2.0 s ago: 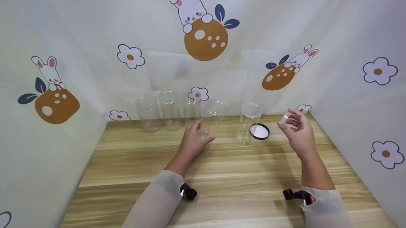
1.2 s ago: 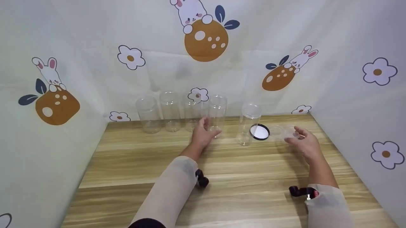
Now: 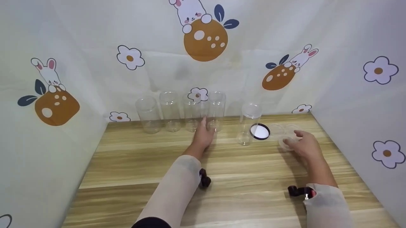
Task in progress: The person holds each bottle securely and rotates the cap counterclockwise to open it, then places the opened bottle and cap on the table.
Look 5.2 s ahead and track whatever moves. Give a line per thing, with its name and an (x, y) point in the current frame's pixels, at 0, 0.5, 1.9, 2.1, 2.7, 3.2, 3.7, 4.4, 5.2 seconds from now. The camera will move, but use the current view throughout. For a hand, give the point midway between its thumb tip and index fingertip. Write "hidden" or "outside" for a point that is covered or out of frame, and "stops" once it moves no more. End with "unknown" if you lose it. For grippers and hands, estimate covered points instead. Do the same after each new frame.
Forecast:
clear plastic bottle: (249, 125) (249, 125) (223, 130) (220, 130) (214, 130) (214, 131) stops
clear plastic cap: (252, 110) (252, 110) (232, 109) (229, 109) (223, 113) (226, 116) (230, 121) stops
left hand: (207, 123) (207, 127) (209, 135) (209, 134) (210, 137) (209, 139) stops
right hand: (286, 137) (271, 121) (229, 114) (225, 114) (221, 117) (224, 117) stops

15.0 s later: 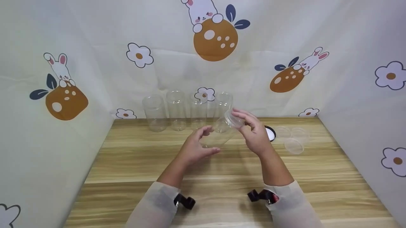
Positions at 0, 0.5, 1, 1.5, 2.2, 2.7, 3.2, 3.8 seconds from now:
clear plastic bottle: (219, 133) (219, 133) (219, 133) (219, 133) (219, 132) (223, 131) (237, 126) (244, 122)
clear plastic cap: (234, 119) (235, 119) (239, 118) (255, 116) (279, 131) (275, 143) (275, 147) (274, 148)
left hand: (214, 140) (214, 140) (214, 140) (212, 139) (214, 140) (219, 139) (235, 133) (240, 129)
right hand: (233, 121) (232, 119) (234, 118) (247, 116) (272, 131) (271, 144) (273, 148) (274, 148)

